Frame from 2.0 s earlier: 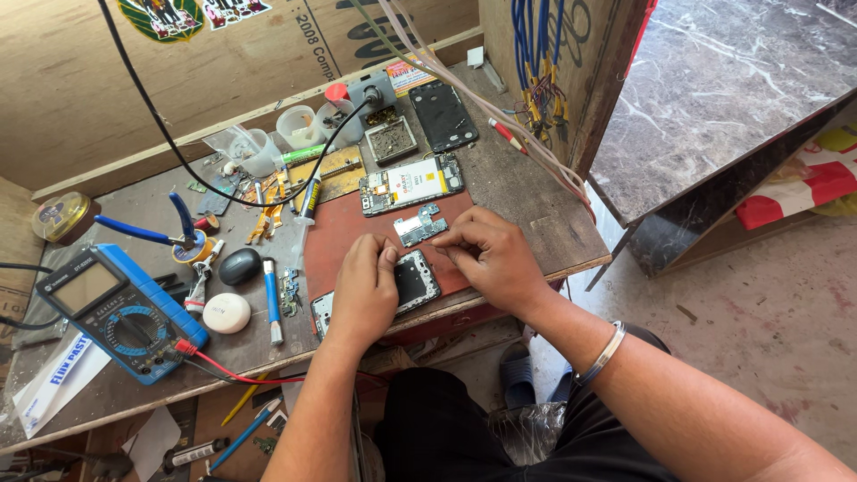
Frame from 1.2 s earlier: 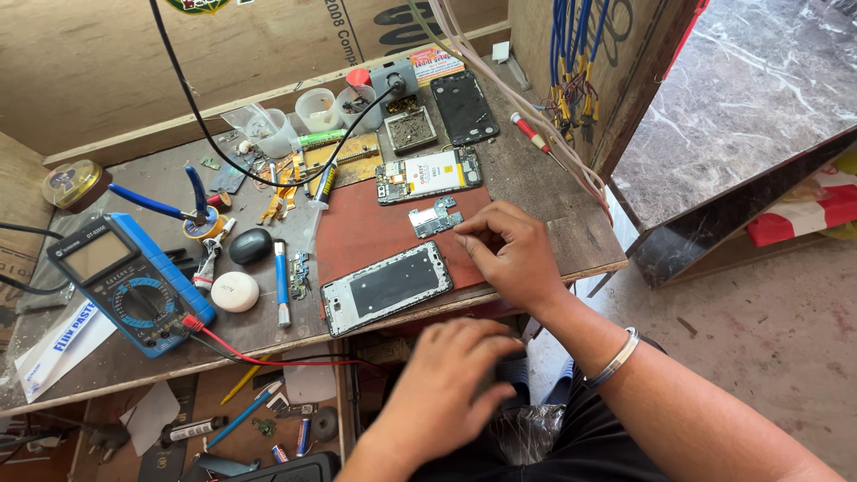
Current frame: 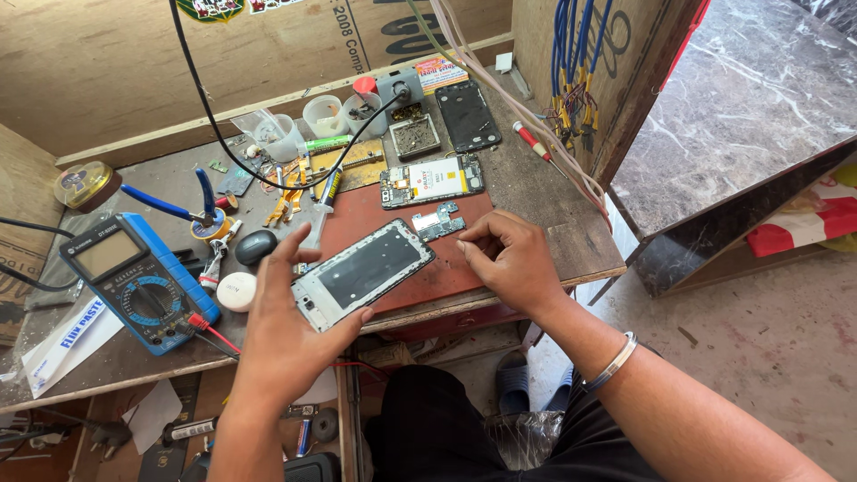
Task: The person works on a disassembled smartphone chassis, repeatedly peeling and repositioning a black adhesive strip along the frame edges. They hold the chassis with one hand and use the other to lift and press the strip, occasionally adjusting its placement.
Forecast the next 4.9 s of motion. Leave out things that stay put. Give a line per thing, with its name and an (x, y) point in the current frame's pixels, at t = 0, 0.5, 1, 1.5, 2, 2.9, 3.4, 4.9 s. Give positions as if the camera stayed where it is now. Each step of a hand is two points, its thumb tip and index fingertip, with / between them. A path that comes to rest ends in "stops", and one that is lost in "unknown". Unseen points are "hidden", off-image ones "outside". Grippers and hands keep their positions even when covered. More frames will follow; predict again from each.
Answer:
smartphone chassis, silver frame with black centre panel: (362, 274) (347, 302) (374, 256) (370, 324) (387, 333) (385, 330) (384, 330) (378, 318)
left hand: (363, 316)/(302, 227) (347, 332)/(281, 237) (407, 290)/(346, 215) (381, 317)/(373, 303) (386, 304)/(389, 303) (388, 304)/(392, 304) (385, 304)/(393, 301) (405, 297)/(417, 279)
right hand: (465, 243)/(468, 241) (465, 245)/(468, 243) (462, 245)/(466, 242) (459, 251)/(462, 246) (462, 266)/(458, 259) (470, 273)/(462, 270) stops

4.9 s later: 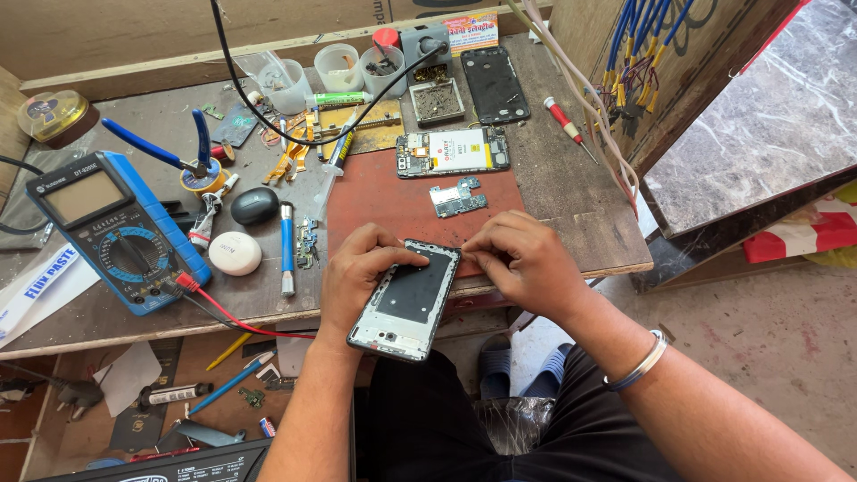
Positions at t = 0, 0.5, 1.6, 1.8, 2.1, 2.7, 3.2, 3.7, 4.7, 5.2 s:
smartphone chassis, silver frame with black centre panel: (407, 299) (405, 299) (406, 300) (404, 300) (405, 300) (407, 302) (409, 300) (410, 302) (420, 309) (420, 311)
left hand: (408, 274)/(423, 256) (409, 275)/(422, 257) (406, 274)/(422, 258) (407, 276)/(420, 259) (406, 276)/(421, 258) (408, 278)/(422, 259) (405, 274)/(423, 260) (403, 274)/(423, 260) (407, 280)/(428, 269) (409, 282)/(431, 273)
right hand: (476, 257)/(473, 252) (474, 258)/(467, 250) (474, 257)/(465, 253) (471, 259)/(464, 254) (471, 258)/(462, 251) (473, 253)/(461, 247) (478, 252)/(460, 244) (483, 252)/(476, 249) (475, 235)/(464, 225) (454, 249)/(461, 244)

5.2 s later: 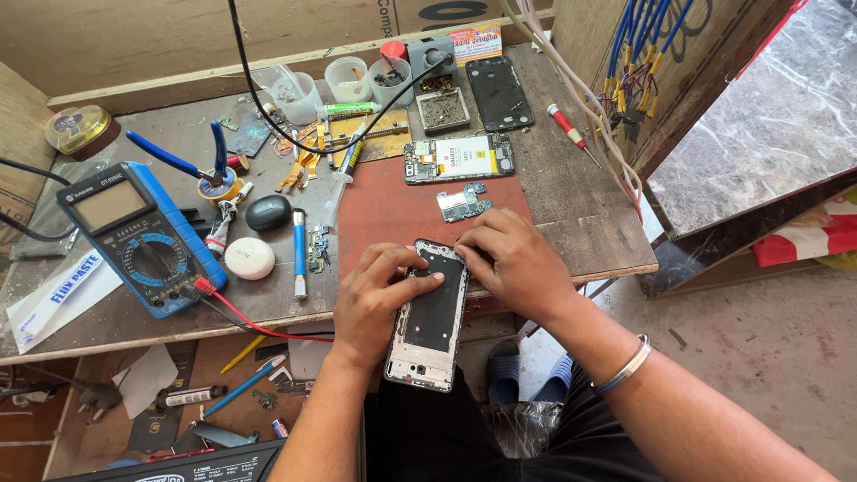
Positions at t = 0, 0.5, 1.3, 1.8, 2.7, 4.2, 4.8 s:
right hand: (461, 253)/(468, 249) (464, 254)/(475, 249) (532, 274)/(523, 256) (480, 249)/(470, 238) (477, 255)/(475, 248) stops

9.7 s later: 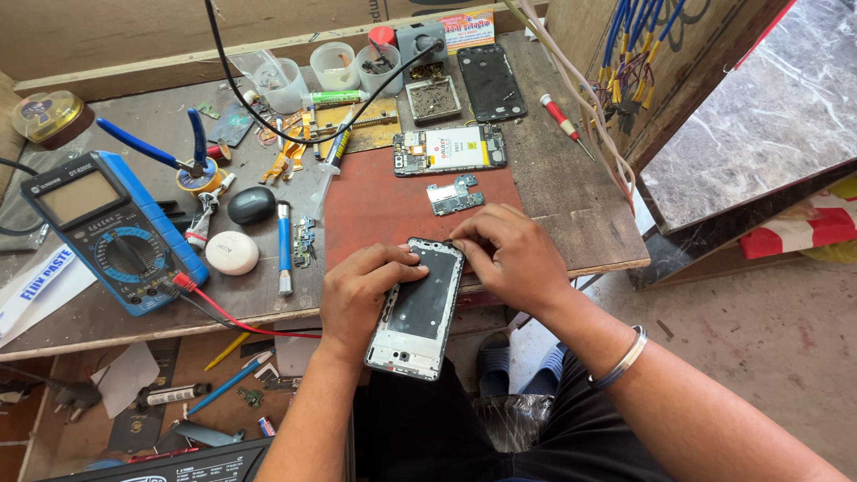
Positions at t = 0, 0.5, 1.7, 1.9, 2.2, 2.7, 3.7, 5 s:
smartphone chassis, silver frame with black centre panel: (415, 308) (417, 307) (416, 307) (417, 308) (413, 304) (412, 304) (419, 307) (424, 287)
right hand: (460, 243)/(463, 239) (467, 242)/(467, 240) (464, 250)/(465, 245) (461, 245)/(465, 239) (465, 252)/(461, 245) (467, 254)/(459, 245) (476, 235)/(480, 231) (469, 280)/(464, 269)

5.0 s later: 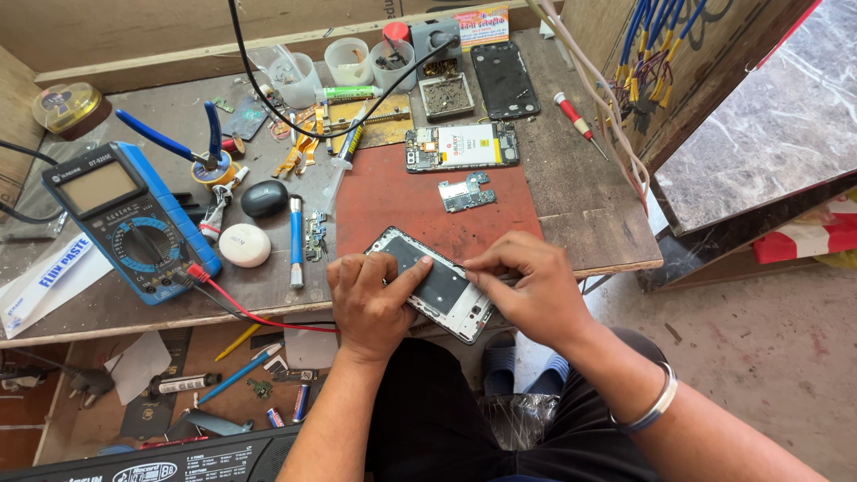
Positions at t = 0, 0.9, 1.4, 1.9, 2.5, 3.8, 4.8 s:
right hand: (478, 277)/(473, 267) (452, 254)/(452, 248) (429, 238)/(429, 232) (429, 238)/(428, 232) (425, 240)/(424, 230) (482, 267)/(478, 256) (525, 312)/(519, 293)

